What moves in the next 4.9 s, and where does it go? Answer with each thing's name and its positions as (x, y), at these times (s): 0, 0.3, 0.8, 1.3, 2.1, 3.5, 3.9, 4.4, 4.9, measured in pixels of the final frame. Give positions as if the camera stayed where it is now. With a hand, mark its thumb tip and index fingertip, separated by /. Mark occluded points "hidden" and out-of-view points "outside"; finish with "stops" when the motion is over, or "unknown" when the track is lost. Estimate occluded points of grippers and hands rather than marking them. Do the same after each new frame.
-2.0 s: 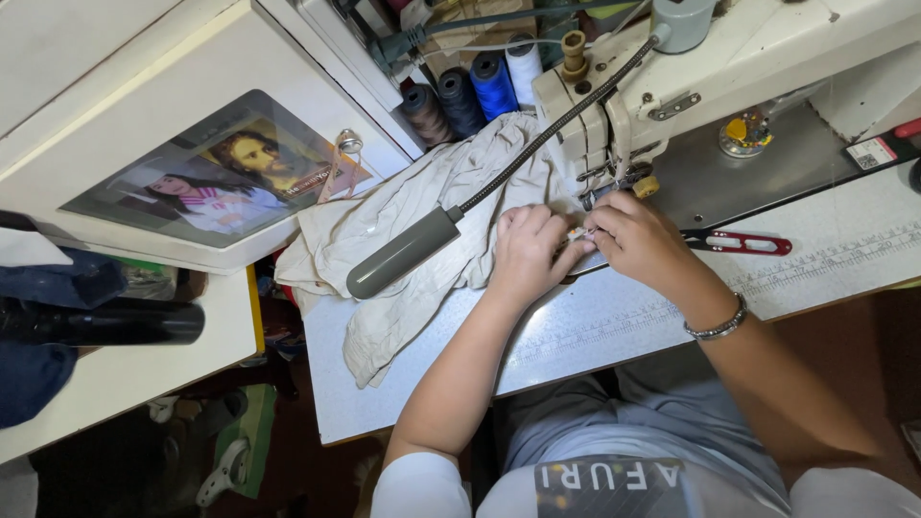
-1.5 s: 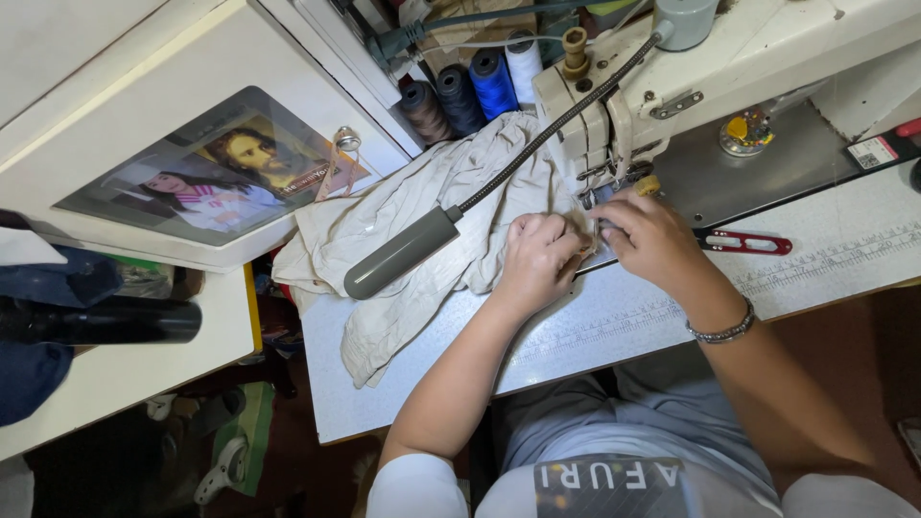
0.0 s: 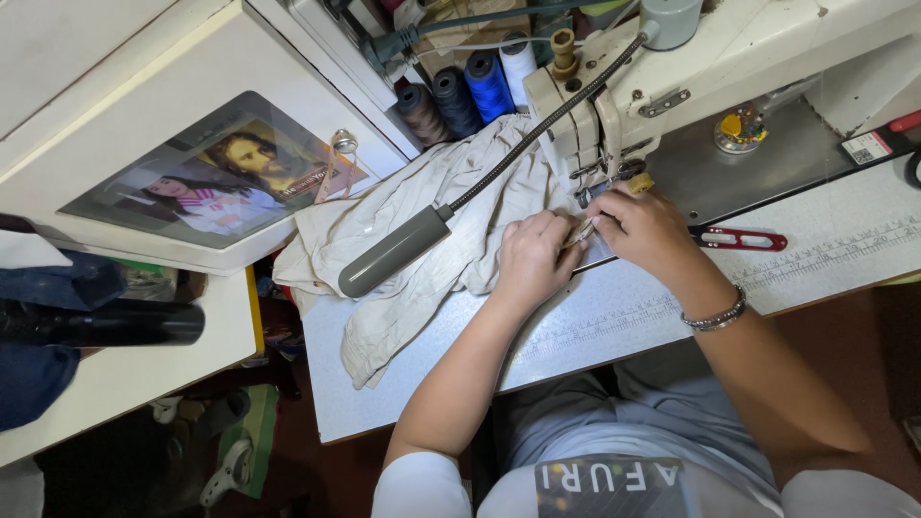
light beige garment: (436, 216) (436, 216) (436, 216) (436, 216) (435, 213) (400, 238) (400, 241) stops
left hand: (583, 249)/(575, 231) (572, 240)/(571, 232) (570, 242)/(566, 238) (570, 243)/(565, 242) (580, 239)/(576, 232) (576, 244)/(570, 222) (569, 231)/(567, 239) (563, 262)/(572, 256) (567, 264)/(575, 248)
right hand: (597, 220)/(594, 215) (597, 223)/(595, 218) (593, 232)/(589, 219) (588, 238)/(585, 226) (591, 228)/(588, 225) (580, 225)/(587, 226) (581, 237)/(585, 244) (589, 265)/(583, 258) (596, 262)/(585, 252)

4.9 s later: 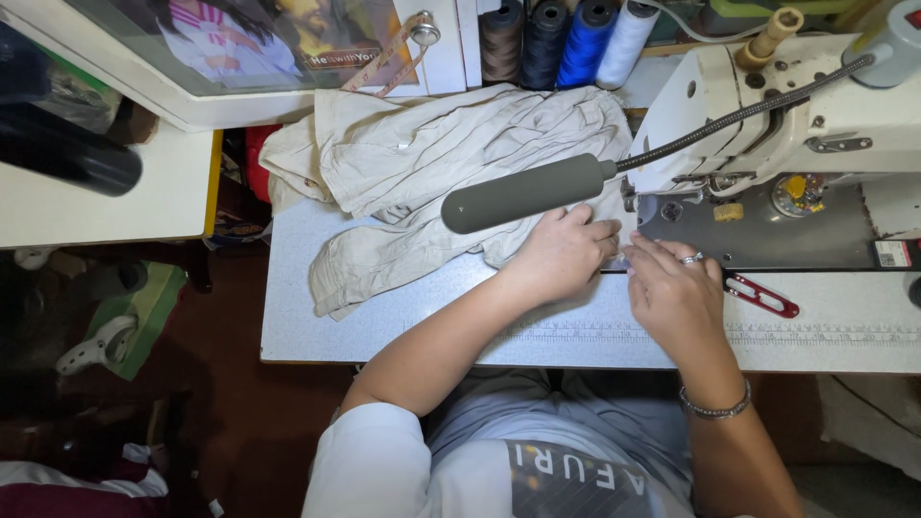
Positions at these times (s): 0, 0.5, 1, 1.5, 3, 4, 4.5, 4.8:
left hand: (600, 260)/(614, 247) (616, 259)/(620, 221) (626, 256)/(618, 215) (605, 236)/(616, 200) (573, 181)/(571, 158) (559, 202)/(559, 171) (569, 225)/(565, 225) (553, 252)/(568, 262)
right hand: (636, 269)/(627, 254) (652, 252)/(632, 235) (653, 247)/(631, 228) (654, 247)/(642, 224) (619, 231)/(625, 234) (563, 311)/(561, 277) (500, 306)/(515, 281) (555, 338)/(551, 318)

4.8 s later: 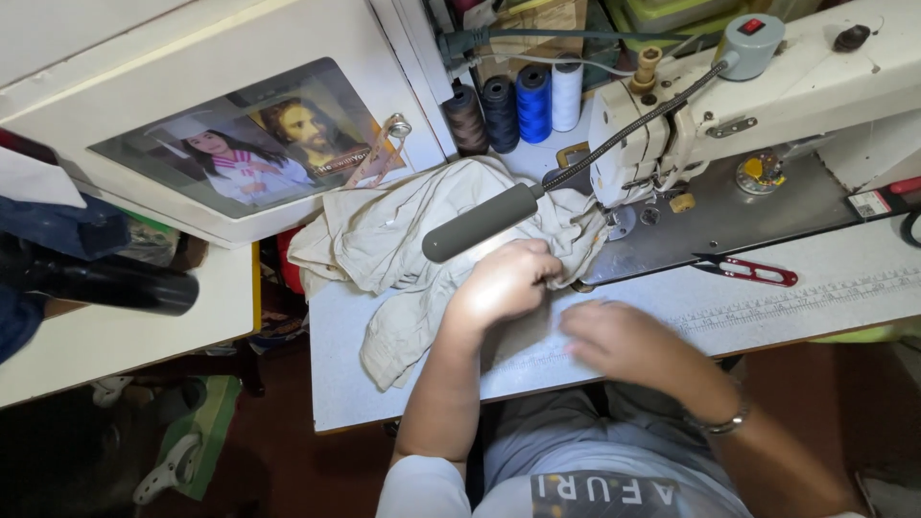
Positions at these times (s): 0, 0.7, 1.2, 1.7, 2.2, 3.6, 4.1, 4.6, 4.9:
light beige garment: (429, 230) (445, 261) (445, 265) (445, 260) (438, 257) (451, 253) (443, 264) (435, 242) (436, 232)
left hand: (541, 273)/(557, 278) (604, 279)/(600, 265) (588, 275)/(583, 258) (567, 248)/(563, 245) (505, 208)/(508, 202) (475, 229)/(478, 232) (596, 269)/(583, 257) (601, 276)/(602, 267) (603, 272)/(605, 256)
right hand: (566, 348)/(560, 332) (608, 310)/(597, 301) (606, 318)/(601, 299) (604, 307)/(596, 291) (626, 290)/(610, 290) (637, 298)/(628, 291) (632, 299)/(626, 296) (634, 264)/(632, 260) (620, 245)/(624, 251)

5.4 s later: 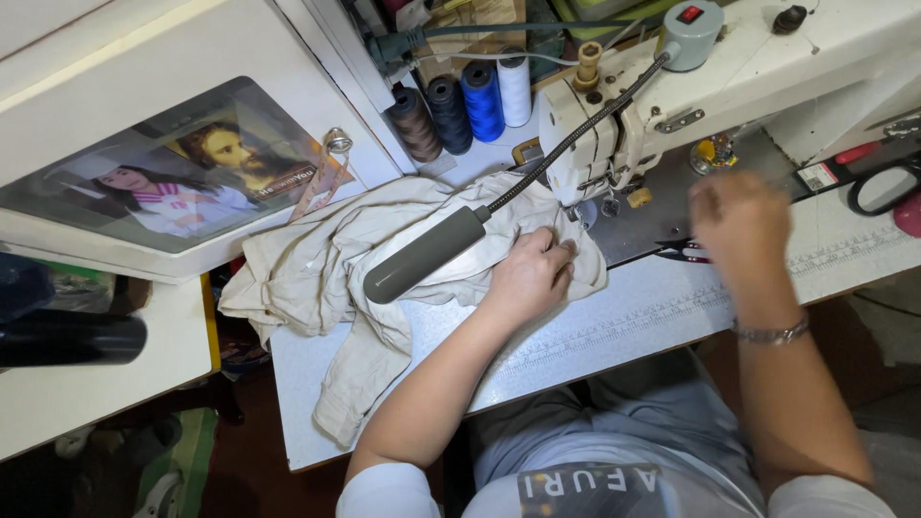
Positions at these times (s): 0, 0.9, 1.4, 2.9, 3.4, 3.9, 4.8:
left hand: (569, 269)/(572, 250) (560, 266)/(561, 255) (555, 259)/(560, 254) (573, 250)/(579, 250) (579, 251)/(582, 253) (583, 261)/(590, 252) (578, 253)/(590, 238)
right hand: (689, 192)/(688, 199) (588, 229)/(575, 226) (585, 233)/(581, 236) (604, 270)/(590, 257) (601, 275)/(589, 266) (608, 278)/(590, 267) (610, 271)/(592, 261)

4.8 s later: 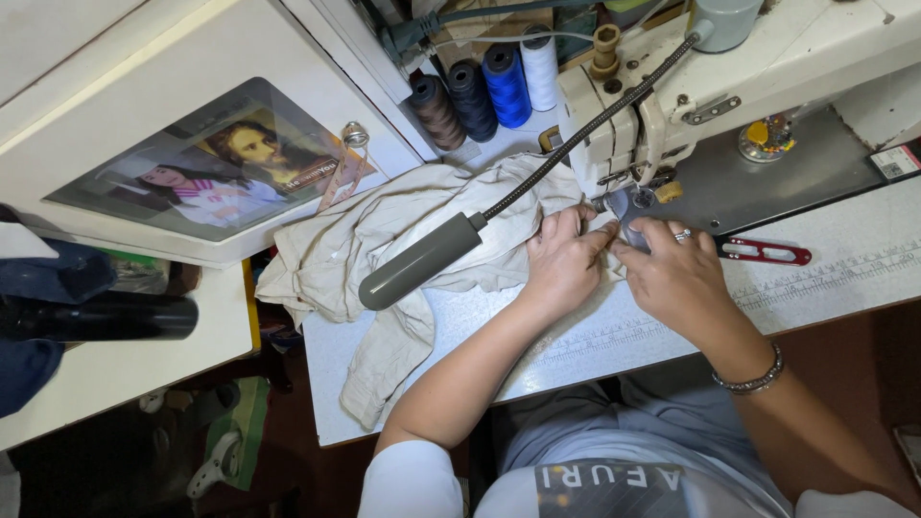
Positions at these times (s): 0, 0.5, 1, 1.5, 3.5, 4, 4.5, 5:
light beige garment: (419, 230) (419, 226) (420, 231) (425, 236) (436, 224) (438, 226) (415, 231) (413, 232)
left hand: (602, 248)/(617, 232) (591, 241)/(607, 227) (562, 231)/(563, 240) (596, 263)/(595, 266) (592, 260)/(602, 242) (589, 264)/(599, 246) (585, 252)/(594, 240) (587, 254)/(593, 245)
right hand: (637, 268)/(618, 256) (629, 258)/(612, 243) (606, 289)/(597, 282) (627, 304)/(611, 295) unknown

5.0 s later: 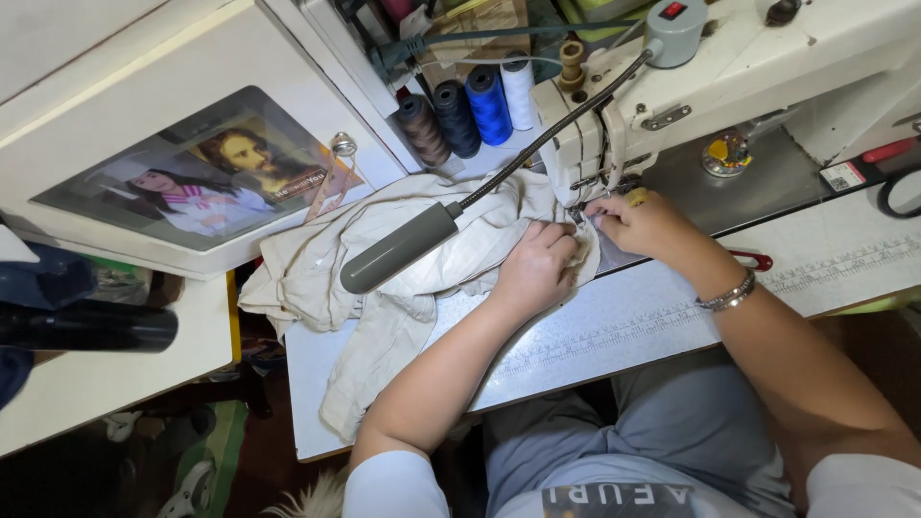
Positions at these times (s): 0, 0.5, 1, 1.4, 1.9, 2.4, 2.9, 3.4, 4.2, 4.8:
left hand: (565, 265)/(570, 256) (558, 266)/(568, 258) (562, 268)/(569, 256) (557, 271)/(569, 253) (566, 261)/(577, 262) (585, 257)/(593, 255) (580, 257)/(587, 256) (570, 266)/(581, 252) (575, 265)/(582, 265) (584, 255)/(581, 266)
right hand: (600, 223)/(594, 215) (599, 226)/(592, 215) (591, 231)/(581, 229) (601, 228)/(586, 225) (605, 230)/(590, 226) (604, 230)/(593, 227) (596, 230)/(586, 227) (592, 234)/(587, 229) (600, 233)/(595, 233) (608, 234)/(594, 238)

